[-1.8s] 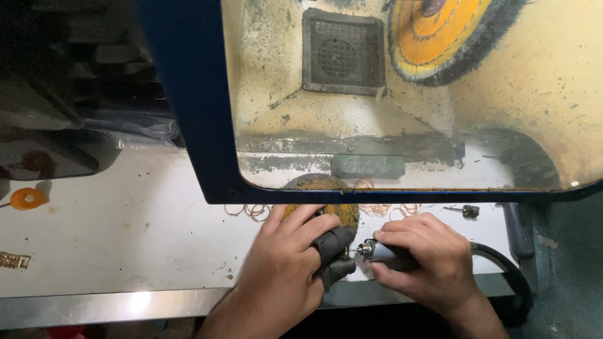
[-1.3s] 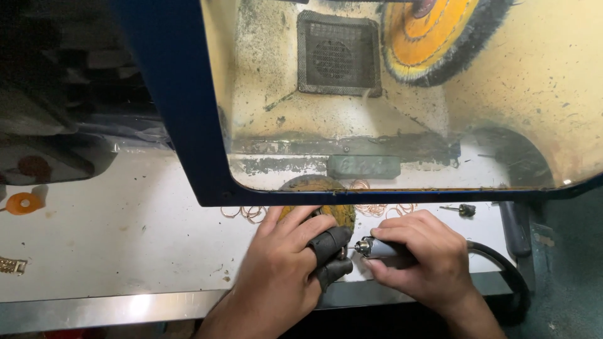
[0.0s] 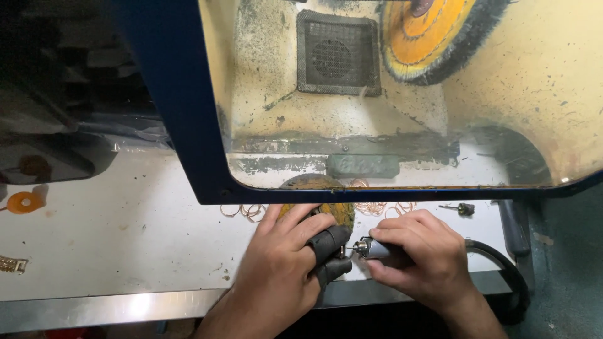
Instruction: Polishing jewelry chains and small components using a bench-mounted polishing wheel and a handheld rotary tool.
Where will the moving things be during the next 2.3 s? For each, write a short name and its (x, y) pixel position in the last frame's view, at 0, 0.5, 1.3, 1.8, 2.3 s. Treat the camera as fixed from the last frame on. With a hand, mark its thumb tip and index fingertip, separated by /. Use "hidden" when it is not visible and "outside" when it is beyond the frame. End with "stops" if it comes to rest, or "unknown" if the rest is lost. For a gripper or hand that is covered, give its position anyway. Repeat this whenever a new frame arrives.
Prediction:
left hand: (314, 267)/(334, 241) (320, 260)/(339, 239) (324, 263)/(333, 247) (326, 262)/(338, 244) (324, 266)/(332, 250)

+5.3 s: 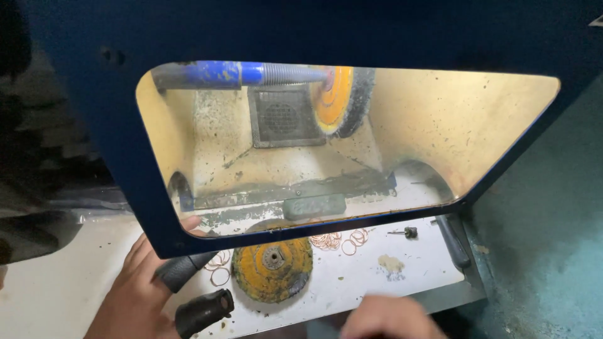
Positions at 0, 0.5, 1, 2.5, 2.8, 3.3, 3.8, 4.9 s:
thin rose-gold ring: (349, 248) (348, 257) (290, 277) (294, 284) (291, 287) (292, 289) (286, 289) (285, 287)
thin rose-gold ring: hidden hidden hidden hidden (354, 236) (359, 244) (299, 276) (293, 287)
left hand: (226, 310)/(214, 244) (238, 304)/(257, 265) (261, 322)/(257, 258) (290, 299)/(291, 269) (283, 307)/(286, 277) (299, 305)/(288, 278) (287, 300)/(285, 281) (279, 302)/(286, 280)

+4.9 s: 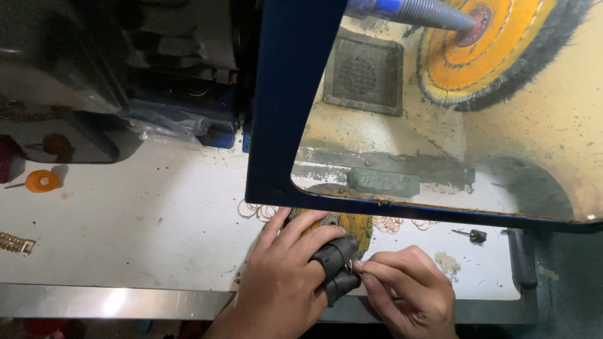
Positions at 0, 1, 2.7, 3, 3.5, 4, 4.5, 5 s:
gray handheld rotary tool: hidden hidden hidden (433, 250) (402, 224) (418, 269) (391, 271) (389, 271)
left hand: (331, 277)/(343, 258) (329, 278)/(334, 262) (352, 281)/(345, 261) (348, 282)/(345, 259) (347, 284)/(346, 259) (325, 282)/(338, 269) (323, 284)/(345, 264) (323, 283)/(335, 271)

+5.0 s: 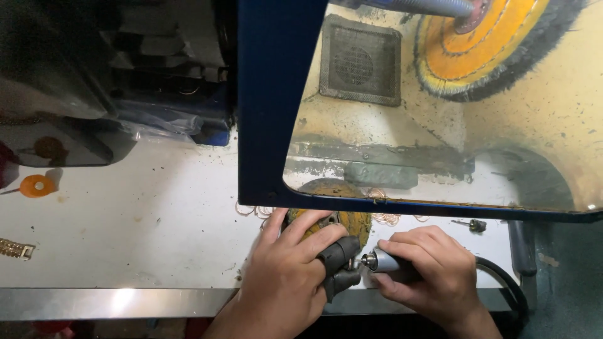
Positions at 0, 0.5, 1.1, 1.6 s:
gray handheld rotary tool: (390, 263) (397, 264) (404, 265) (391, 260)
left hand: (324, 276)/(337, 264) (329, 273)/(346, 260) (326, 275)/(343, 259) (328, 270)/(344, 254)
right hand: (373, 273)/(383, 245) (378, 274)/(386, 245) (384, 274)/(398, 243) (373, 270)/(381, 243)

